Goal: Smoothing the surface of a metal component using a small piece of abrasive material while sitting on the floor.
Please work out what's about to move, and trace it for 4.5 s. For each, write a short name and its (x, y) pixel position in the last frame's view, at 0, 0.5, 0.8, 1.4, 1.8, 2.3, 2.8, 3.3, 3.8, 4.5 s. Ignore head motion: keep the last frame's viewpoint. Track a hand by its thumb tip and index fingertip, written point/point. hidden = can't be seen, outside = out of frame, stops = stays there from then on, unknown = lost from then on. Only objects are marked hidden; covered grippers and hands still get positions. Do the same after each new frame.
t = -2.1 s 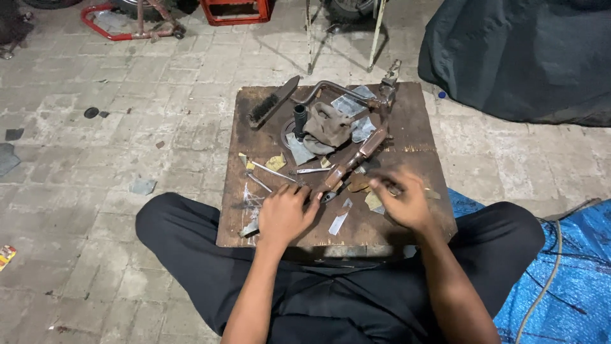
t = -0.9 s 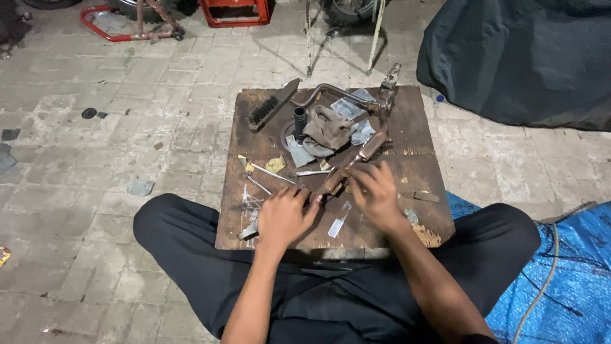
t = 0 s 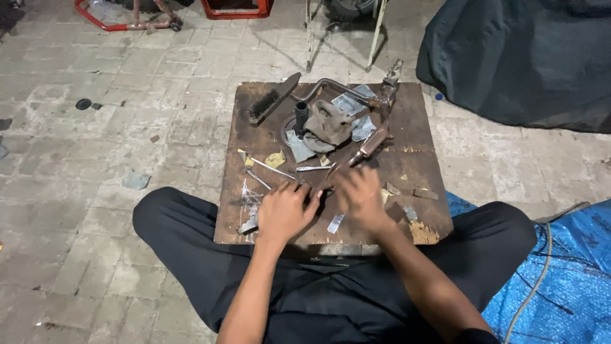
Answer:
small piece of sandpaper: (335, 178) (345, 168) (342, 171) (335, 179) (344, 174) (337, 177) (334, 183) (342, 177) (348, 169) (348, 171)
right hand: (336, 185)/(334, 178) (344, 172)/(342, 165) (341, 177)/(339, 169) (333, 190)/(332, 185) (343, 177)/(343, 174) (337, 187)/(341, 185) (331, 194)/(329, 187) (338, 184)/(338, 182) (345, 170)/(347, 171) (343, 169)/(350, 175)

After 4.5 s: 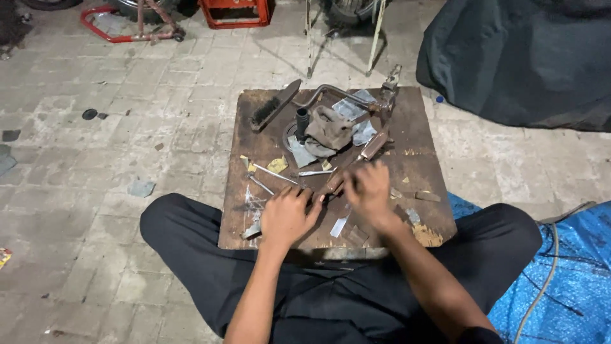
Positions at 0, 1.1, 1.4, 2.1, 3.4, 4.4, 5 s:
small piece of sandpaper: (348, 174) (348, 173) (344, 175) (334, 185) (361, 171) (334, 186) (334, 183)
right hand: (344, 173)/(350, 178) (342, 173)/(348, 176) (342, 181)/(343, 173) (329, 198)/(331, 195) (362, 170)/(362, 170) (343, 216)/(325, 191) (339, 211)/(324, 187)

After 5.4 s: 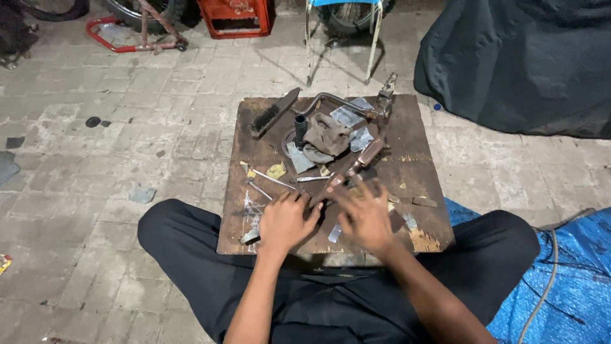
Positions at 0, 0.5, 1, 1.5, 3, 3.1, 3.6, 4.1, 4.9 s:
small piece of sandpaper: (338, 189) (339, 190) (342, 182) (341, 183) (351, 178) (344, 184) (344, 180) (338, 186) (335, 190)
right hand: (343, 213)/(327, 192) (340, 208)/(329, 192) (342, 196)/(337, 181) (340, 192)/(337, 182) (349, 179)/(343, 176) (342, 188)/(337, 186) (346, 180)/(343, 177) (339, 191)/(339, 189) (335, 194)/(335, 193)

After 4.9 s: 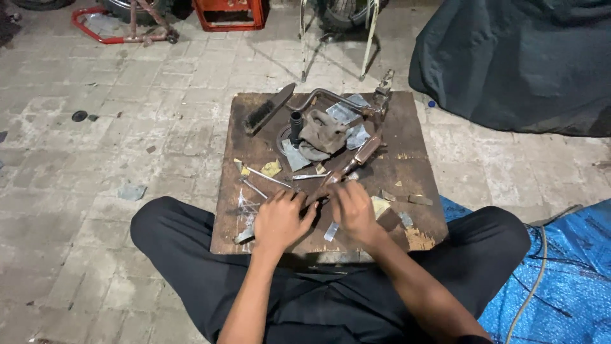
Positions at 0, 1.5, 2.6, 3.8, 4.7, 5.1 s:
small piece of sandpaper: (331, 187) (377, 182) (364, 182) (344, 181) (342, 184) (355, 171)
left hand: (314, 206)/(303, 198) (332, 198)/(312, 182) (320, 208)/(305, 198) (315, 204)/(302, 198) stops
right hand: (331, 191)/(331, 190) (373, 174)/(372, 189) (355, 180)/(356, 180) (346, 184)/(341, 182) (342, 185)/(341, 182) (353, 173)/(353, 172)

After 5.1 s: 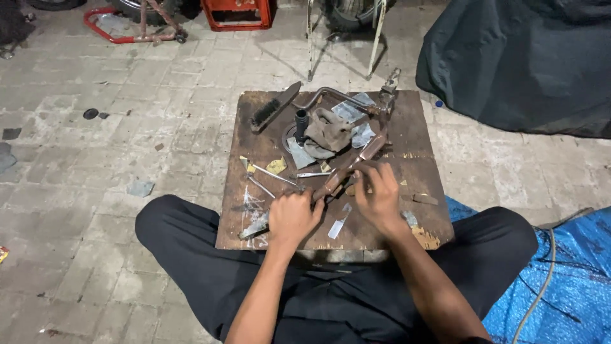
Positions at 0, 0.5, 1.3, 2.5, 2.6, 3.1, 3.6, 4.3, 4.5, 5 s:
small piece of sandpaper: (360, 169) (345, 180) (340, 179) (349, 175) (347, 178) (338, 188) (342, 183) (346, 178) (338, 186) (348, 177)
right hand: (357, 171)/(357, 170) (342, 184)/(341, 182) (338, 184)/(337, 182) (347, 176)/(348, 176) (345, 181)/(347, 179) (339, 191)/(335, 184) (342, 186)/(340, 181) (343, 182)/(343, 179) (338, 190)/(334, 183) (349, 181)/(347, 176)

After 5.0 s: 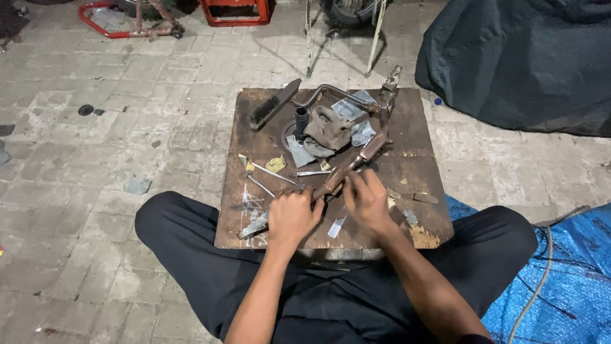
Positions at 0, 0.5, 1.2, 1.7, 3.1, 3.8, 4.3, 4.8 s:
small piece of sandpaper: (348, 176) (349, 175) (335, 182) (350, 172) (334, 185) (333, 185) (344, 177) (337, 184)
right hand: (349, 181)/(348, 175) (350, 177)/(347, 173) (341, 191)/(328, 185) (353, 176)/(343, 168) (328, 192)/(330, 189) (329, 195)/(330, 190) (340, 181)/(341, 176) (332, 194)/(333, 187)

